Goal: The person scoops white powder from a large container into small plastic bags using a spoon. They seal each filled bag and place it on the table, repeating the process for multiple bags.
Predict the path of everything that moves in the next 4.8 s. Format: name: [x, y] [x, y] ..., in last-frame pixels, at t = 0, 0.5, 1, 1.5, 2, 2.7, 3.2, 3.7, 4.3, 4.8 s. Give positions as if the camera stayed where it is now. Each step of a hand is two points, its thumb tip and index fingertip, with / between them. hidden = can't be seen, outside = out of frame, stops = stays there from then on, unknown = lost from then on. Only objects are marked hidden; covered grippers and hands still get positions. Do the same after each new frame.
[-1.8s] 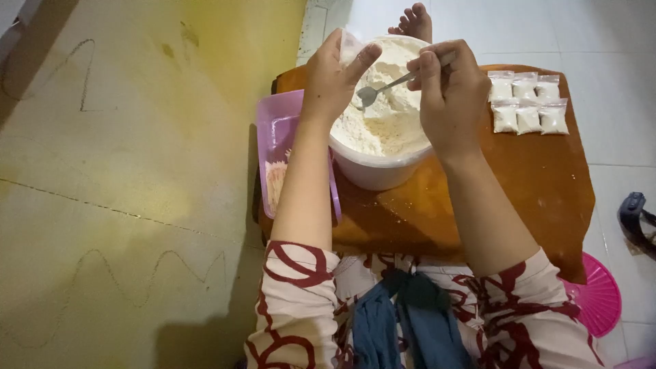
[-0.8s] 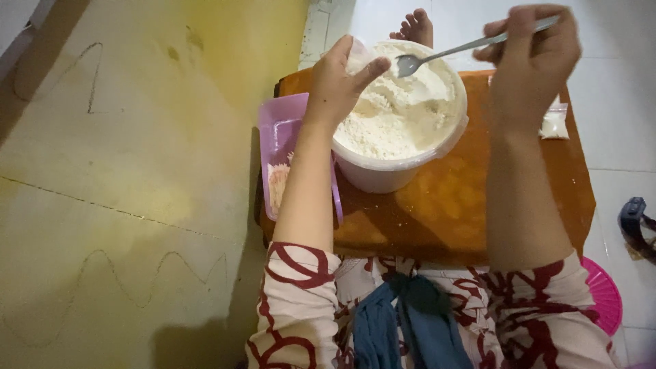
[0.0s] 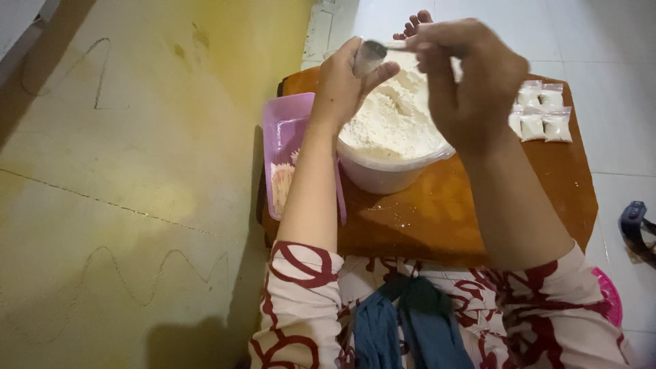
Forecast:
long metal spoon: [402, 49] [420, 81] [411, 92] [421, 87] [437, 79] [429, 35] [459, 32] [437, 73] [442, 79] [437, 82]
small clear plastic bag: [366, 60] [359, 50] [366, 50] [366, 50] [367, 54] [373, 59] [363, 53] [361, 45] [364, 47] [370, 45]
left hand: [400, 65]/[380, 63] [388, 49]/[375, 58] [401, 57]/[367, 63] [402, 57]/[371, 64] [401, 61]/[372, 67] [409, 75]/[379, 68] [393, 57]/[374, 55] [388, 48]/[370, 53] [397, 49]/[367, 50] [397, 47]/[360, 33]
right hand: [421, 34]/[423, 39] [455, 53]/[451, 53] [435, 61]/[434, 65] [455, 53]/[453, 57] [482, 43]/[479, 46] [465, 1]/outside [511, 28]/[510, 26] [479, 44]/[471, 48] [487, 42]/[476, 52] [480, 42]/[468, 53]

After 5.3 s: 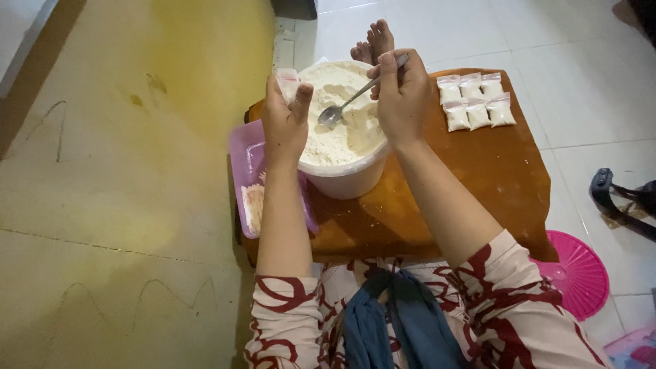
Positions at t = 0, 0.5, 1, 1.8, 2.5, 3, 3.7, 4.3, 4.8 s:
long metal spoon: [360, 92] [361, 92] [357, 97] [350, 105] [360, 97] [383, 60] [328, 83] [353, 58] [357, 92]
small clear plastic bag: [288, 84] [287, 82] [281, 86] [290, 88] [294, 91] [305, 99] [309, 105] [303, 101] [299, 97]
left hand: [310, 86]/[298, 82] [304, 83]/[296, 78] [296, 87]/[294, 78] [308, 89]/[304, 88] [315, 93]/[306, 90] [332, 105]/[313, 102] [337, 110]/[314, 114] [333, 103]/[310, 102] [324, 97]/[311, 97]
right hand: [386, 55]/[380, 62] [388, 55]/[382, 65] [382, 60]/[377, 69] [369, 67]/[368, 78] [392, 58]/[386, 65] [429, 17]/[420, 25] [338, 46]/[342, 47] [389, 37]/[393, 36] [383, 56]/[378, 62]

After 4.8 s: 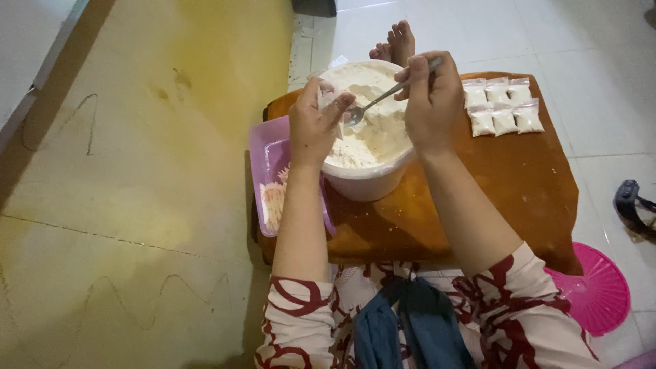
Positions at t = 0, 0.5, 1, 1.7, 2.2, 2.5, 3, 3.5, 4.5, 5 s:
long metal spoon: [387, 93] [391, 99] [393, 100] [393, 101] [394, 102] [393, 102] [392, 103] [393, 102] [388, 107] [386, 111]
right hand: [418, 57]/[411, 63] [424, 59]/[416, 67] [427, 61]/[419, 68] [425, 61]/[416, 70] [424, 62]/[415, 71] [422, 61]/[415, 69] [424, 62]/[416, 71] [427, 61]/[419, 68] [414, 68]/[410, 75] [412, 68]/[407, 76]

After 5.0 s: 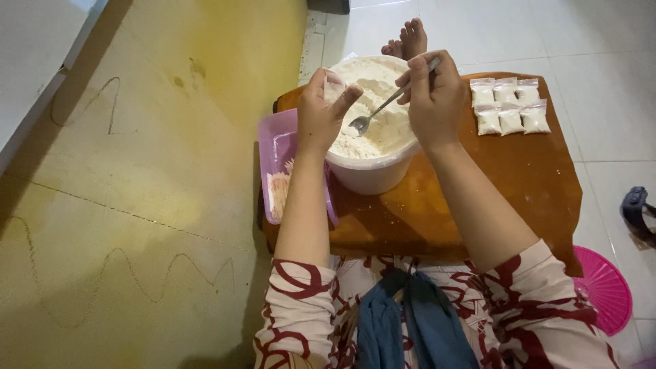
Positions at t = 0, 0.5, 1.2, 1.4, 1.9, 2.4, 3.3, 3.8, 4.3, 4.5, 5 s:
long metal spoon: [390, 100] [391, 99] [393, 98] [394, 97] [395, 97] [395, 96] [396, 96] [396, 96] [397, 96] stops
right hand: [416, 59]/[411, 67] [412, 60]/[410, 70] [415, 61]/[411, 69] [418, 59]/[414, 68] [419, 59]/[413, 69] [423, 57]/[418, 65] [422, 56]/[418, 66] [422, 57]/[418, 65] [424, 57]/[418, 66] [424, 58]/[418, 66] [431, 56]/[425, 65]

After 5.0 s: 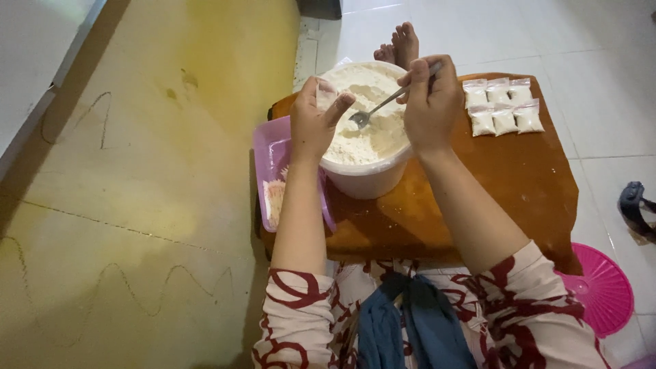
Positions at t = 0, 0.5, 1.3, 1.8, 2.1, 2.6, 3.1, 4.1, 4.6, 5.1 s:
long metal spoon: [392, 97] [422, 62] [390, 58] [349, 91] [361, 79] [380, 100] [363, 111] [369, 109] [419, 76] [392, 68]
small clear plastic bag: [327, 96] [327, 99] [339, 104] [330, 101] [330, 95] [318, 88] [322, 94] [326, 97] [332, 99] [343, 107]
left hand: [354, 97]/[332, 98] [354, 101]/[335, 98] [372, 115]/[347, 107] [361, 108]/[334, 76] [348, 98]/[331, 70] [334, 90]/[310, 58] [335, 94]/[319, 76] [345, 97]/[336, 98] [350, 106]/[342, 100] [372, 119]/[343, 116]
right hand: [419, 60]/[414, 69] [470, 19]/[460, 29] [422, 7]/[420, 13] [366, 75]/[365, 75] [392, 65]/[385, 72] [407, 69]/[406, 72] [381, 86]/[382, 89] [392, 72]/[392, 79] [463, 33]/[457, 43] [426, 21]/[424, 26]

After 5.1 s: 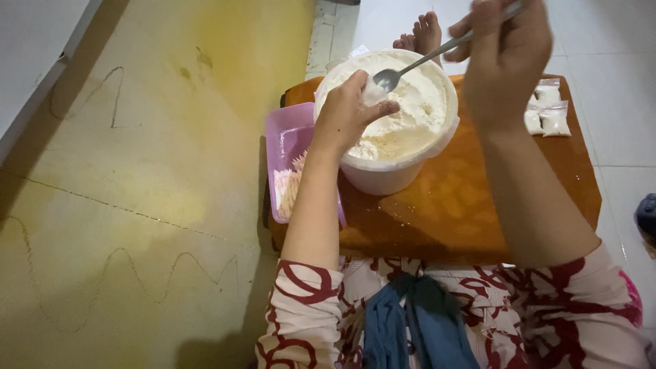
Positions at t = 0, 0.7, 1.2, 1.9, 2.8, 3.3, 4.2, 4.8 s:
long metal spoon: [439, 51] [440, 49] [415, 88] [405, 100] [414, 95] [416, 95] [467, 55] [412, 63]
small clear plastic bag: [373, 92] [361, 83] [348, 79] [355, 84] [358, 82] [358, 81] [363, 87] [367, 92]
left hand: [403, 106]/[371, 102] [391, 90]/[366, 93] [376, 80]/[360, 89] [386, 83]/[364, 83] [389, 85]/[367, 84] [390, 84]/[366, 85] [396, 95]/[367, 92] [404, 105]/[369, 82]
right hand: [486, 0]/[481, 6] [498, 32]/[499, 38] [450, 51]/[443, 58] [430, 61]/[428, 70] [450, 55]/[444, 63] [451, 54]/[444, 63] [532, 4]/[520, 18] [445, 17]/[444, 26]

